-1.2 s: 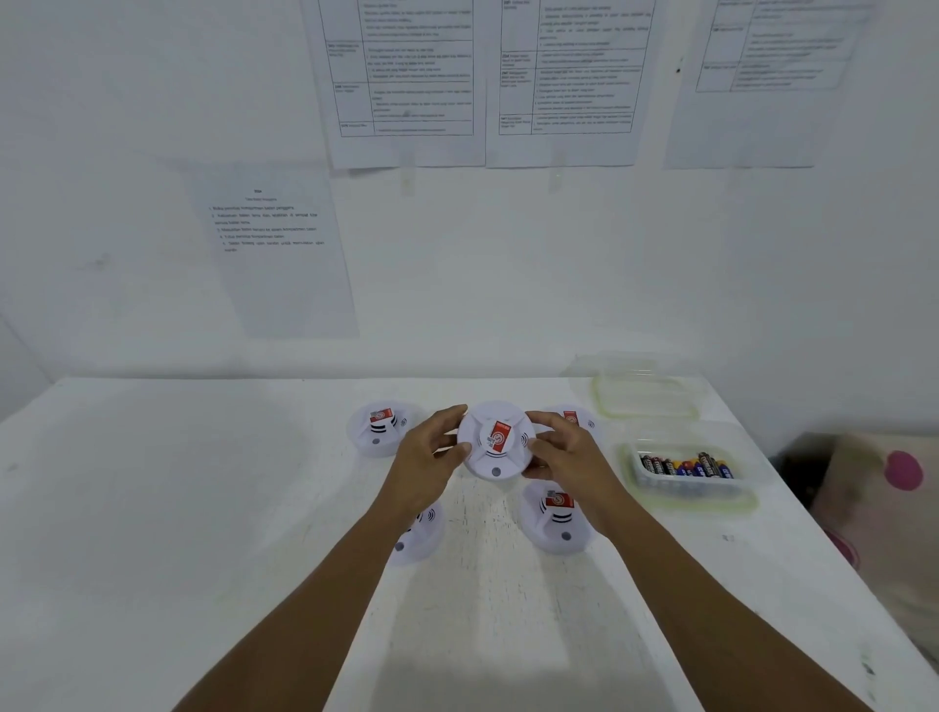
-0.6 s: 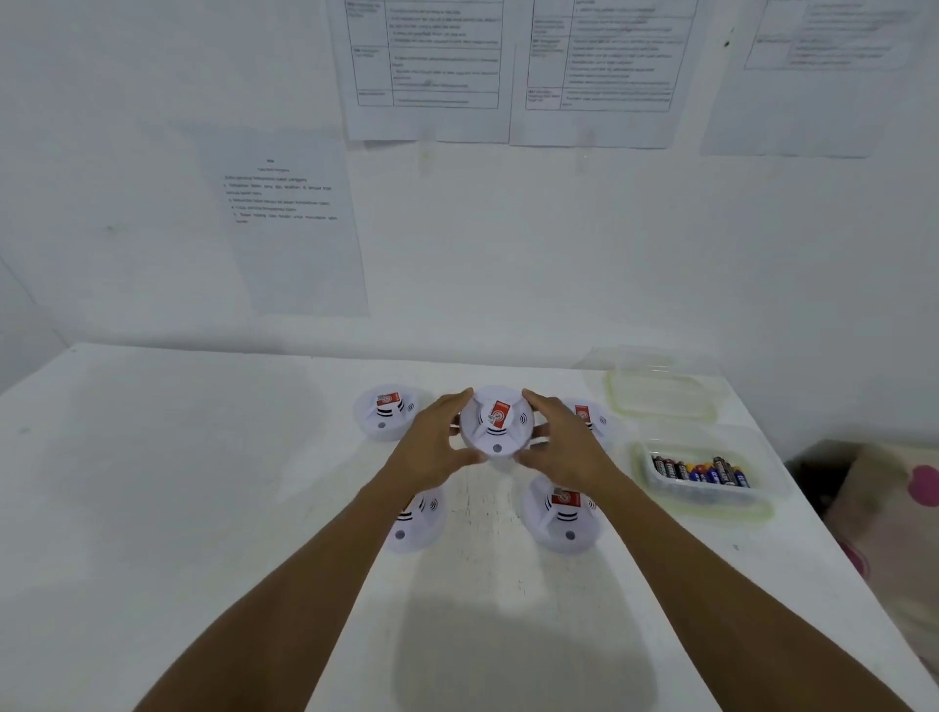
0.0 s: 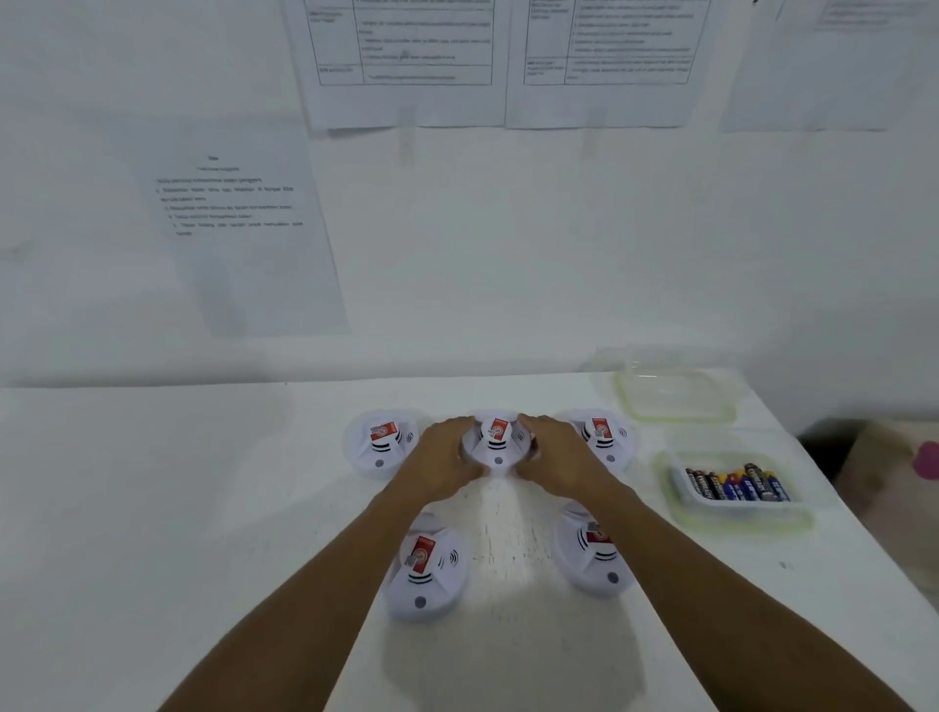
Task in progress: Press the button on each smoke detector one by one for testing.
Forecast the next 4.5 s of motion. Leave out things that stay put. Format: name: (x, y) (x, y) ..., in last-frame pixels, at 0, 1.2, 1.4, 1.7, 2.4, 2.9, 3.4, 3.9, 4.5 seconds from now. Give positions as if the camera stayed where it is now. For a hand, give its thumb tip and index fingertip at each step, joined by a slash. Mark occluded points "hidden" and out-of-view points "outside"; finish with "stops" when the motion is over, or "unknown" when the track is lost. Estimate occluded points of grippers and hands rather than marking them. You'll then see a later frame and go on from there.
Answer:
round white smoke detector with red label: (597, 439) (600, 391) (609, 400) (612, 407) (609, 403) (601, 406) (600, 406) (597, 408) (601, 417)
left hand: (488, 472)/(481, 437) (589, 427)/(578, 366) (594, 419)/(580, 367) (605, 423)/(588, 373) (599, 420)/(591, 369) (595, 445)/(574, 375) (595, 444)/(570, 378) (591, 446)/(569, 377) (595, 455)/(574, 389)
right hand: (515, 463)/(518, 447) (608, 424)/(619, 367) (610, 428)/(617, 366) (611, 438)/(620, 366) (608, 431)/(623, 371) (616, 450)/(623, 370) (619, 447)/(626, 372) (617, 449)/(624, 373) (620, 457)/(628, 381)

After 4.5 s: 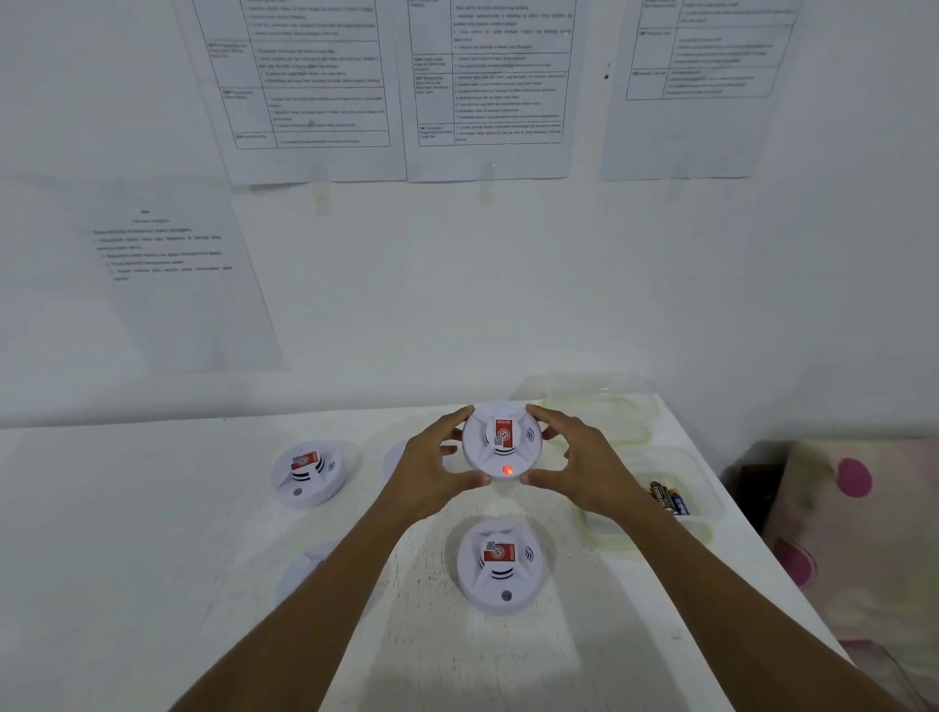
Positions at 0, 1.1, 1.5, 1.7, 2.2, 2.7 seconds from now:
round white smoke detector with red label: (502, 439) (501, 436) (503, 435) (504, 436) (503, 432) (505, 458)
left hand: (494, 476)/(477, 413) (493, 471)/(477, 410) (494, 471)/(477, 409) (495, 471)/(478, 412) (496, 465)/(479, 405) (498, 485)/(484, 431)
right hand: (517, 476)/(526, 404) (517, 472)/(526, 399) (518, 472)/(527, 400) (519, 474)/(526, 405) (520, 469)/(522, 403) (520, 487)/(523, 451)

